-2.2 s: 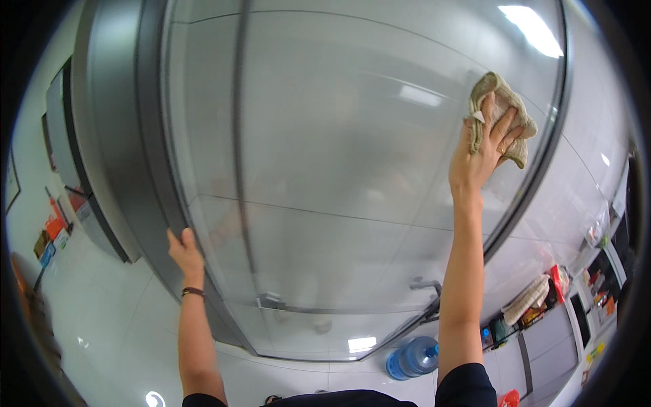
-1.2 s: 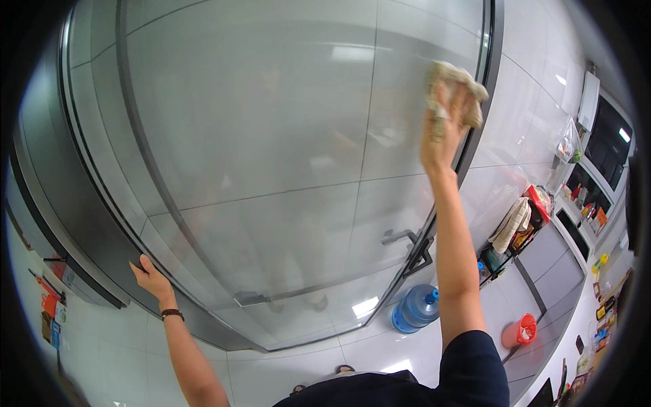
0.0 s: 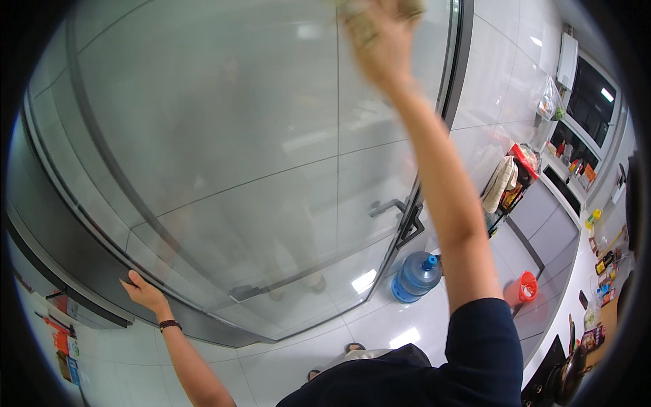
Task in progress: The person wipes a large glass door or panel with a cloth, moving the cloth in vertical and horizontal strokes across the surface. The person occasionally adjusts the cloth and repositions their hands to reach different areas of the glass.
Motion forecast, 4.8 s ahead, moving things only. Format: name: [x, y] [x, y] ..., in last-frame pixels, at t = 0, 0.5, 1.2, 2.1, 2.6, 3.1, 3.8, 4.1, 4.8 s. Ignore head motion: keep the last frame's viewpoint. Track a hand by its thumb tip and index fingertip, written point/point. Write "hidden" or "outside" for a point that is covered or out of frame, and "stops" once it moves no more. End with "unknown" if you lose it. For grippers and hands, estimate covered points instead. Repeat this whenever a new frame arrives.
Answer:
beige cleaning cloth: [378, 10] [410, 182] [389, 170] [410, 206] [401, 96] [331, 260] [262, 237] [252, 251] [219, 293]
left hand: [129, 271]/[122, 267] [124, 275]/[120, 273] [124, 274]/[133, 282] [122, 275]/[131, 282] [128, 273]/[131, 274] [128, 269]/[127, 270] [136, 265]/[133, 265] [140, 261]/[135, 262] [183, 321]/[179, 318]
right hand: [346, 10]/outside [387, 187]/[396, 168] [361, 189]/[361, 168] [391, 208]/[408, 203] [371, 97]/[395, 74] [319, 277]/[311, 268] [259, 261]/[238, 253] [264, 261]/[233, 261] [239, 294]/[214, 300]

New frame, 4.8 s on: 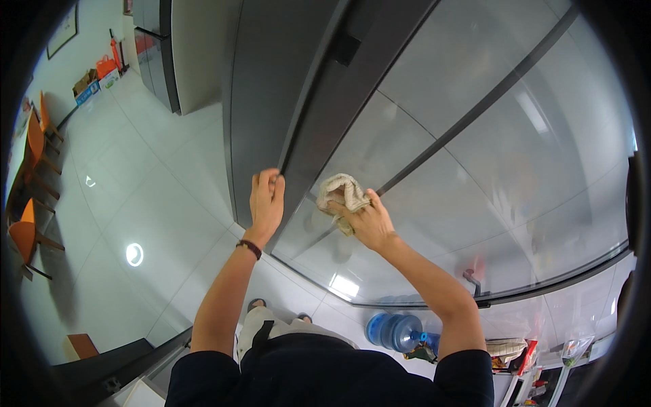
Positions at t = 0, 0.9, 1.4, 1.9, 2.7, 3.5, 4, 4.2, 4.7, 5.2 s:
beige cleaning cloth: [342, 197] [329, 187] [522, 6] [334, 204] [356, 211] [434, 294] [464, 264] [447, 294] [499, 261] [575, 284]
left hand: [281, 178]/[277, 171] [260, 206]/[254, 198] [269, 206]/[264, 199] [272, 203]/[268, 197] [312, 107]/[310, 107] [287, 99]/[274, 93] [283, 97]/[268, 91] [292, 98]/[276, 91] [283, 96]/[269, 92] [282, 99]/[268, 93]
right hand: [354, 216]/[332, 197] [336, 209]/[314, 188] outside [348, 215]/[328, 202] [356, 227]/[349, 210] [439, 283]/[434, 285] [450, 251]/[465, 250] [450, 284]/[450, 286] [485, 246]/[502, 245] [570, 273]/[578, 277]

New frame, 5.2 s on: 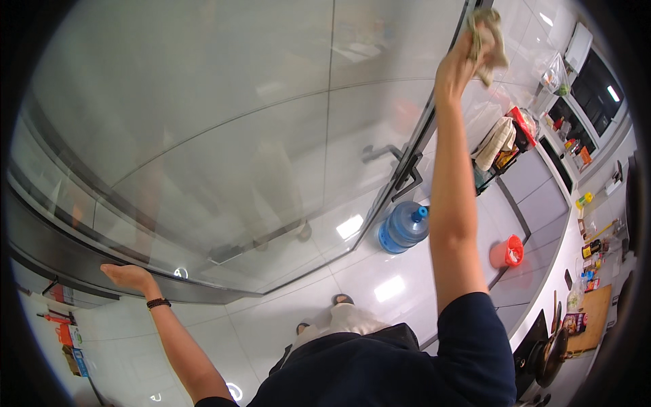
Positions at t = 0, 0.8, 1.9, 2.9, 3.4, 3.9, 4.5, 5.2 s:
beige cleaning cloth: [486, 45] [305, 214] [245, 252] [385, 183] [424, 209] [412, 183] [427, 110] [431, 47]
left hand: [103, 265]/[102, 263] [103, 262]/[109, 255] [114, 265]/[109, 266] [98, 279]/[89, 276] [145, 289]/[140, 286] [147, 287]/[138, 290] [148, 289]/[142, 286] [156, 280]/[151, 279]
right hand: [463, 41]/[481, 35] [281, 215]/[311, 206] [233, 262]/[229, 250] [358, 192]/[370, 185] [424, 207]/[423, 199] [405, 191]/[413, 179] [397, 124]/[412, 104] [380, 50]/[412, 28]

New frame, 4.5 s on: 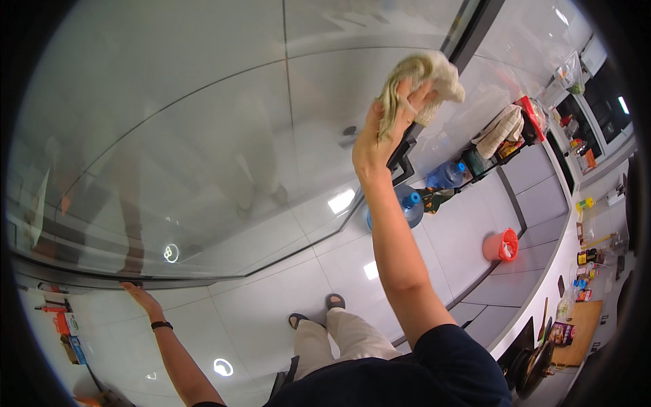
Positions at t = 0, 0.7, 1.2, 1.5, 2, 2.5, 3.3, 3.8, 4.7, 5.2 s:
beige cleaning cloth: [420, 90] [428, 1] [325, 190] [366, 110] [311, 107] [266, 136] [217, 239] [38, 178] [52, 248] [213, 215]
right hand: [380, 106]/[401, 81] [347, 4]/outside [285, 205]/[303, 179] [299, 144]/[324, 100] [261, 161]/[263, 119] [243, 183]/[222, 171] [228, 256]/[204, 252] [67, 215]/[38, 211] [77, 266]/[57, 271] [216, 238]/[197, 227]

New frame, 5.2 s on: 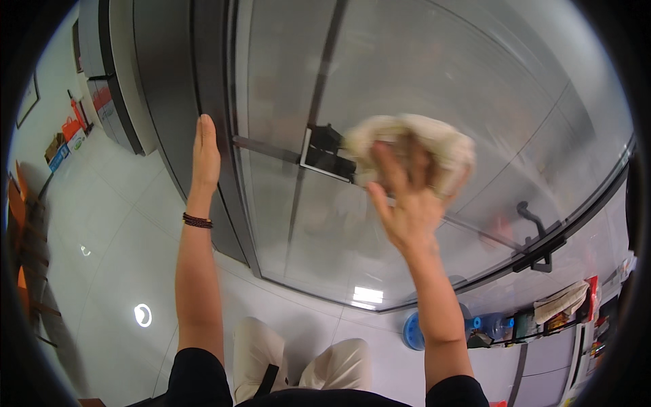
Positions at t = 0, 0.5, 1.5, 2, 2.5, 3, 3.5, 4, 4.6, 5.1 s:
beige cleaning cloth: [410, 156] [517, 229] [379, 150] [464, 182] [455, 273] [525, 220] [488, 254] [326, 151] [541, 240] [442, 160]
left hand: [205, 116]/[201, 117] [215, 104]/[202, 95] [229, 125]/[211, 104] [208, 114]/[195, 98] [203, 111]/[191, 94] [195, 107]/[187, 89] [206, 135]/[194, 122] [213, 140]/[200, 125] [212, 139]/[199, 125] [222, 142]/[207, 128]
right hand: [370, 186]/[379, 147] [486, 212]/[533, 212] [346, 159]/[351, 138] [430, 185]/[445, 170] [441, 269]/[456, 259] [496, 213]/[515, 203] [466, 246]/[483, 237] [318, 177]/[306, 157] [527, 217]/[550, 213] [395, 161]/[406, 139]

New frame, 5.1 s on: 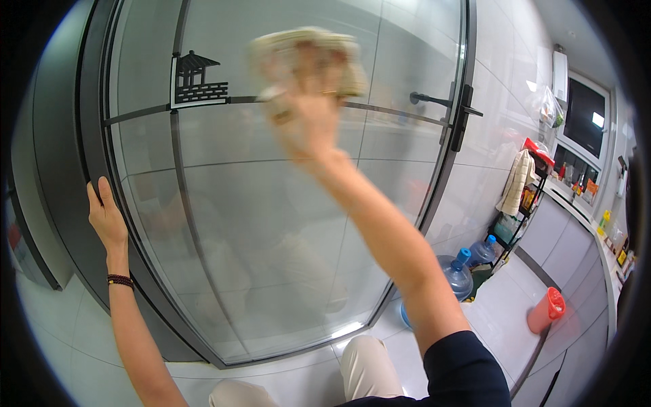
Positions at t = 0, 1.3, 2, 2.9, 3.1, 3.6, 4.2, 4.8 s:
beige cleaning cloth: [308, 66] [443, 99] [283, 47] [440, 187] [439, 146] [274, 56] [443, 113] [154, 167]
right hand: [267, 102]/[266, 63] [419, 101]/[431, 83] [271, 84]/[256, 53] [431, 194]/[437, 189] [421, 146]/[439, 138] [256, 58]/[247, 19] [422, 106]/[436, 91] [155, 200]/[134, 171]

